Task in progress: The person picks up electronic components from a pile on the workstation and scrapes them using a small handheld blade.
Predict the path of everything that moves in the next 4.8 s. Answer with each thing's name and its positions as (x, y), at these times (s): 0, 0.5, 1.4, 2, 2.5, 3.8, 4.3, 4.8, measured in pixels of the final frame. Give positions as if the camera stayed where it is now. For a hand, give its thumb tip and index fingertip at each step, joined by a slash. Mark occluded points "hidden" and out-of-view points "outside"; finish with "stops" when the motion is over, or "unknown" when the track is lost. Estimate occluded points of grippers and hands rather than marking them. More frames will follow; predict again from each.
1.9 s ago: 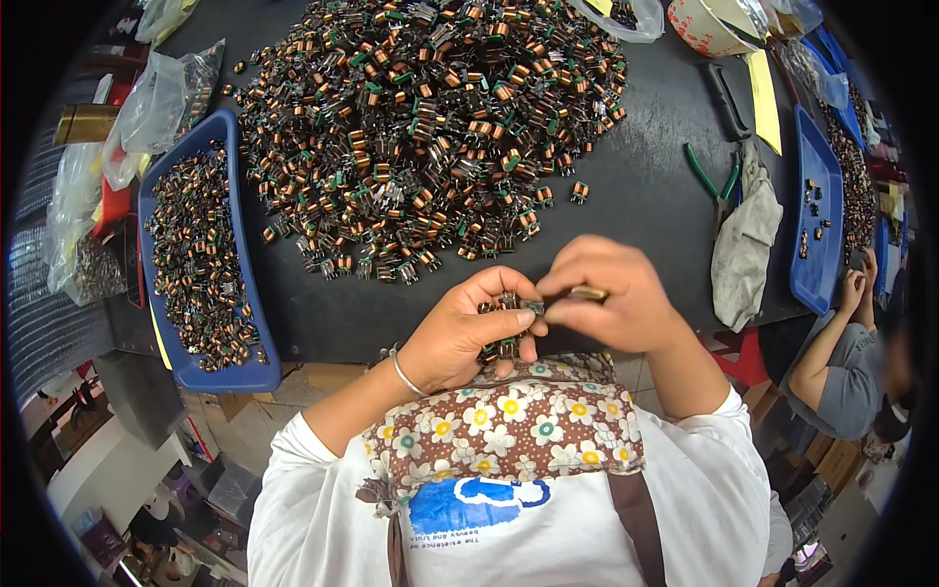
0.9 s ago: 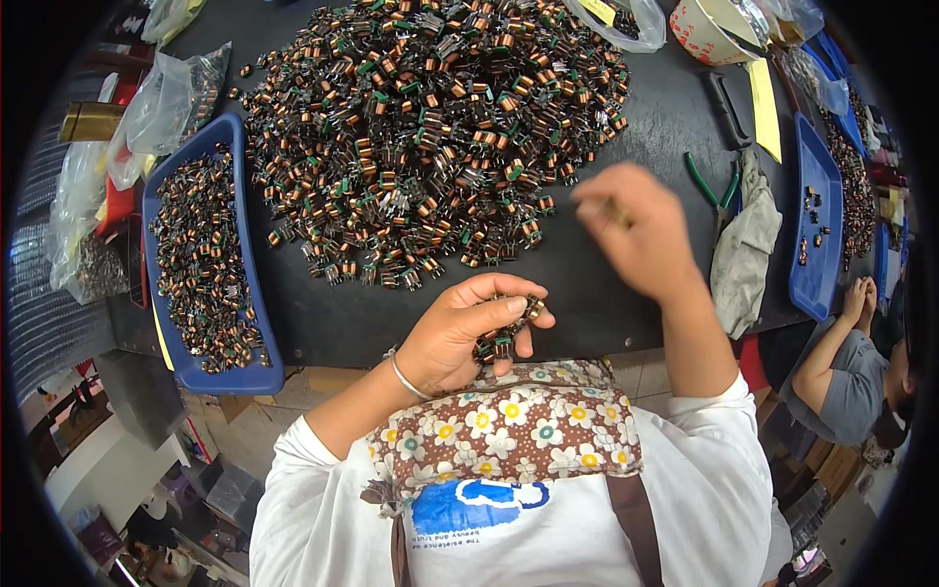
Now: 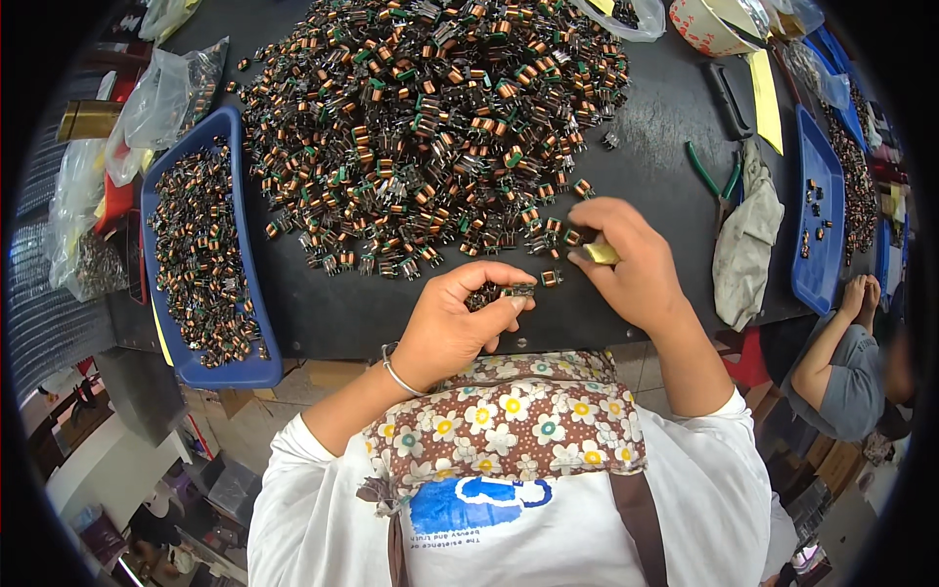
small brass-colored blade: (599, 254) (587, 286) (581, 272) (555, 311) (575, 257) (551, 296) (547, 299) (579, 270)
handful of copper coil components: (494, 295) (493, 293) (491, 300) (497, 308) (481, 326) (497, 303) (490, 305) (425, 321)
left hand: (519, 300)/(528, 284) (519, 297)/(523, 281) (518, 308)/(519, 292) (520, 317)/(523, 298) (504, 313)/(514, 299) (521, 311)/(533, 296) (509, 313)/(525, 302) (434, 316)/(450, 301)
right hand: (585, 252)/(582, 224) (563, 297)/(558, 275) (570, 279)/(563, 258) (562, 318)/(554, 309) (565, 263)/(559, 243) (555, 300)/(548, 291) (549, 304)/(541, 295) (529, 291)/(518, 284)

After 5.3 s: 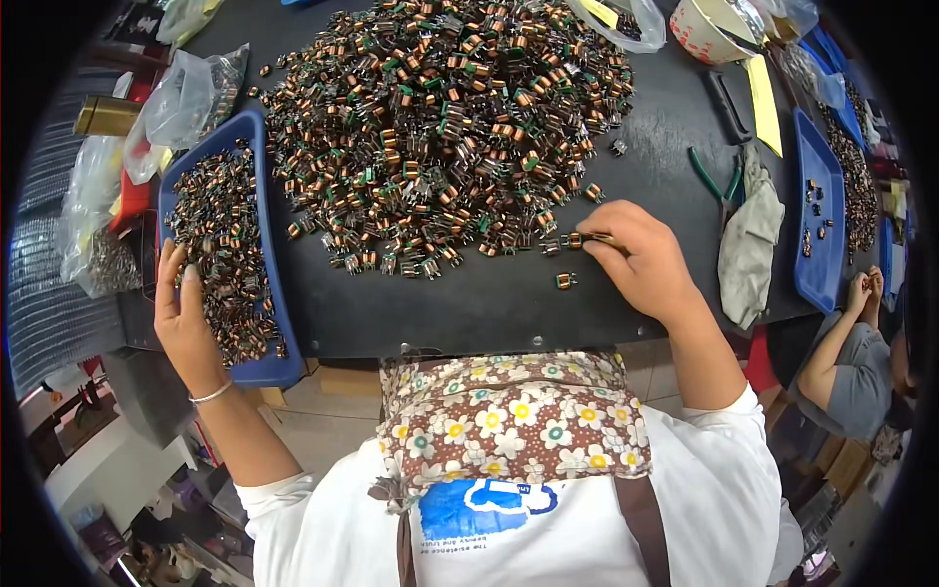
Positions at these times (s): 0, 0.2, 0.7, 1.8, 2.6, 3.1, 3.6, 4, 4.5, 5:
small brass-colored blade: (597, 238) (599, 247) (629, 258) (592, 294) (575, 291) (575, 275) (584, 278) (574, 235) (601, 266) (574, 293)
handful of copper coil components: hidden hidden hidden (543, 292) (544, 299) (537, 293) (524, 285) (517, 283) (519, 288) (529, 298)
left hand: (186, 268)/(181, 244) (339, 276)/(345, 254) (560, 296)/(570, 271) (541, 280)/(549, 269) (537, 289)/(554, 284) (527, 285)/(549, 275) (538, 286)/(541, 269) (527, 285)/(535, 270) (543, 294)/(547, 279) (550, 304)/(552, 288)
right hand: (595, 243)/(589, 228) (593, 251)/(593, 236) (604, 265)/(604, 250) (568, 299)/(574, 281) (573, 298)/(569, 285) (570, 277)/(570, 262) (565, 283)/(564, 276) (562, 235)/(564, 210) (581, 274)/(574, 249) (580, 297)/(575, 286)

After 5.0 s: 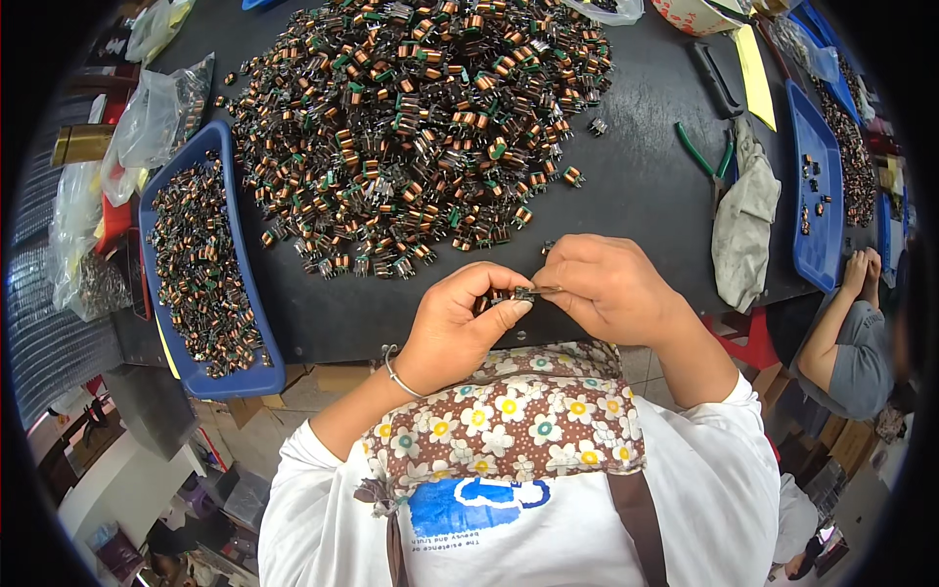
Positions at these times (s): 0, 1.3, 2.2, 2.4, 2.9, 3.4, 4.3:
small brass-colored blade: (547, 291) (565, 292) (556, 283) (550, 288) (556, 285) (575, 250) (548, 239)
copper coil component: (572, 176) (572, 176) (572, 176) (572, 176) (572, 176) (547, 224) (514, 288)
left hand: (522, 304)/(523, 285) (523, 296)/(528, 278) (519, 299)/(525, 281) (518, 300)/(526, 282) (514, 300)/(533, 283) (502, 288)/(527, 278) (511, 296)/(516, 281)
right hand: (554, 294)/(547, 284) (543, 299)/(539, 273) (560, 285)/(553, 279) (554, 290)/(550, 284) (559, 296)/(552, 288) (560, 254)/(559, 232) (539, 245)/(536, 222)

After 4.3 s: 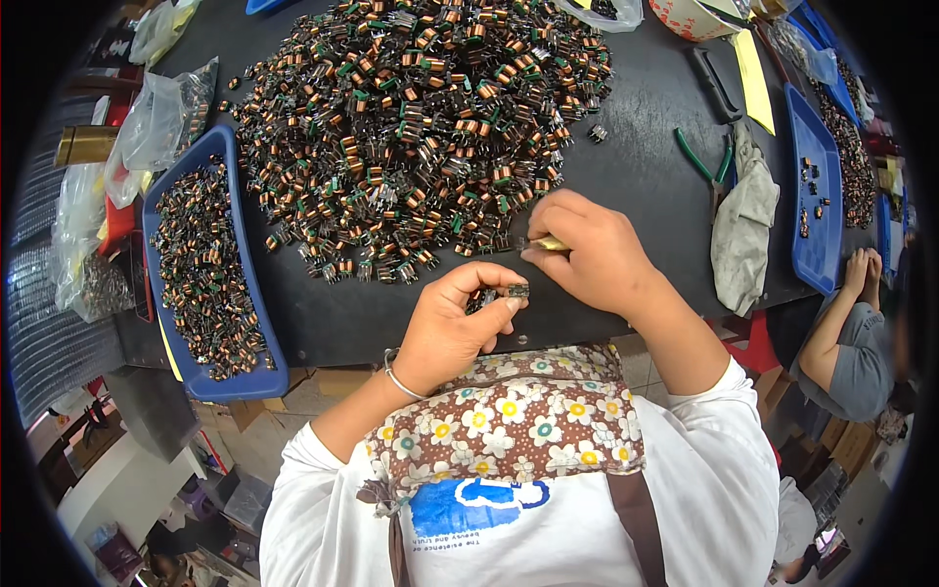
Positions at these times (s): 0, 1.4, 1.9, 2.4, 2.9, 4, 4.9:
small brass-colored blade: (550, 244) (552, 291) (555, 302) (544, 304) (571, 239) (572, 241) (510, 284)
handful of copper coil components: (491, 296) (493, 296) (498, 303) (491, 299) (480, 292) (488, 301) (450, 353)
copper coil component: hidden (495, 254) (495, 254) (495, 254) (495, 254) (495, 254) (483, 277)
left hand: (513, 299)/(519, 285) (510, 303)/(513, 285) (517, 309)/(521, 292) (512, 301)/(510, 285) (496, 302)/(498, 282) (513, 304)/(516, 286) (474, 361)/(471, 343)
right hand: (541, 249)/(538, 228) (557, 290)/(547, 283) (563, 307)/(555, 299) (551, 313)/(548, 303) (565, 254)/(561, 241) (558, 240)/(556, 225) (499, 292)/(497, 276)

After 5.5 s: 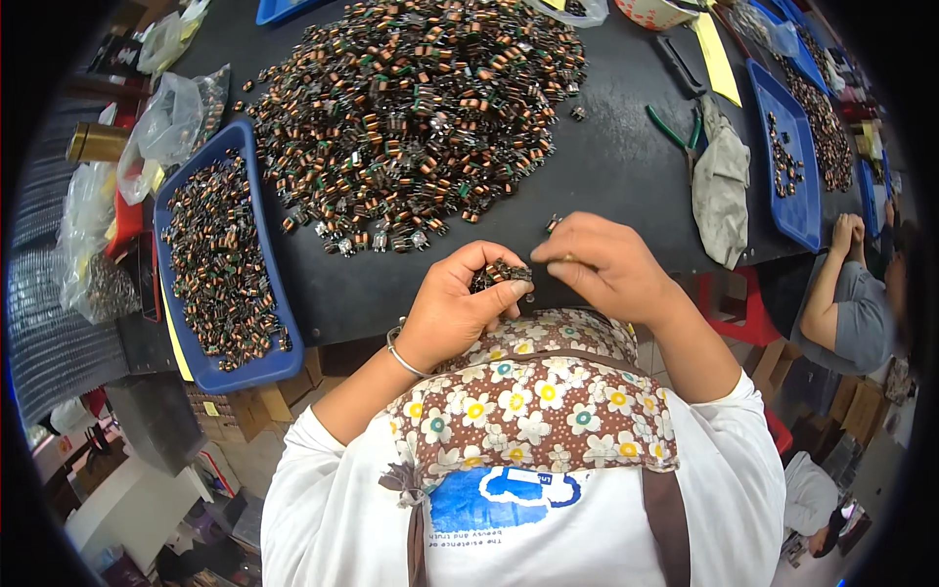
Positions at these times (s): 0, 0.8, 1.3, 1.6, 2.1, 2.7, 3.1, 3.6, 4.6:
small brass-colored blade: (562, 258) (590, 213) (569, 220) (573, 191) (577, 151) (562, 231) (568, 243) stops
handful of copper coil components: (497, 277) (517, 258) (508, 244) (518, 241) (508, 231) (512, 243) (513, 250) (516, 242) (526, 256)
left hand: (521, 286)/(519, 269) (541, 269)/(538, 258) (528, 227)/(532, 236) (536, 226)/(540, 227) (530, 235)/(532, 225) (535, 247)/(538, 237) (533, 254)/(541, 241) (533, 240)/(544, 234) (536, 238)/(553, 232)
right hand: (560, 261)/(549, 249) (586, 238)/(576, 228) (566, 231)/(554, 209) (586, 160)/(572, 138) (576, 157)/(568, 138) (570, 237)/(563, 226) (574, 248)/(569, 240) unknown

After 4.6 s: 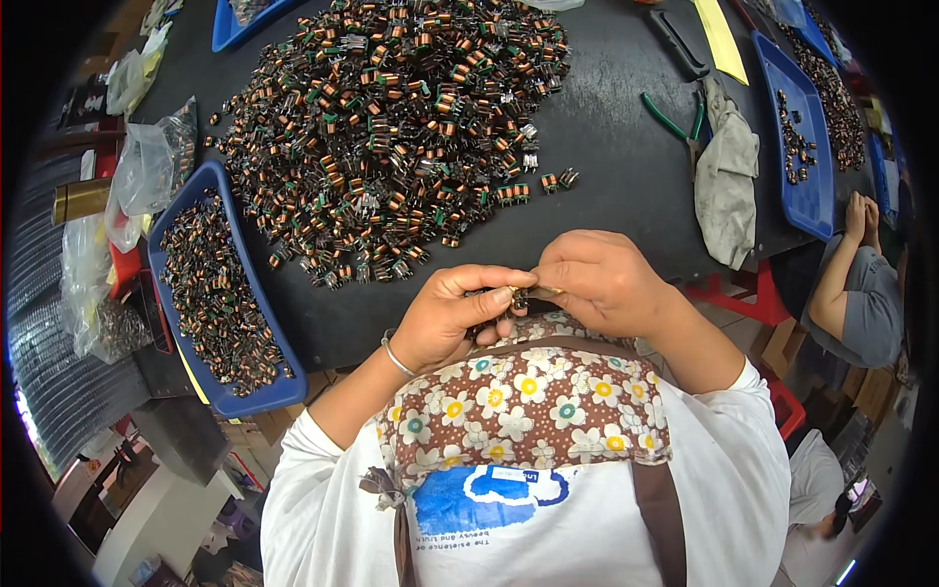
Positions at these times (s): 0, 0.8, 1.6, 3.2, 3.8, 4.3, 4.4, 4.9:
small brass-colored blade: (544, 288) (585, 187) (559, 212) (573, 253) (545, 203) (544, 266) stops
handful of copper coil components: (496, 310) (482, 309) (493, 281) (491, 301) (486, 275) (493, 279) (494, 281) (497, 287)
copper coil component: (568, 178) (570, 181) (517, 267) hidden hidden hidden hidden hidden
copper coil component: (521, 192) (521, 192) (521, 192) (521, 192) (524, 201) (527, 213) stops
left hand: (505, 291)/(526, 278) (498, 270)/(505, 281) (516, 277)/(512, 269) (514, 276)/(520, 272) (510, 278)/(512, 265) (514, 283)/(517, 271) (515, 285)/(521, 273) (511, 288)/(528, 270)
right hand: (550, 290)/(541, 278) (583, 189)/(575, 173) (552, 216)/(543, 196) (563, 264)/(558, 238) (540, 204)/(532, 188) (552, 268)/(543, 260) (552, 274)/(542, 265) (556, 274)/(545, 266)

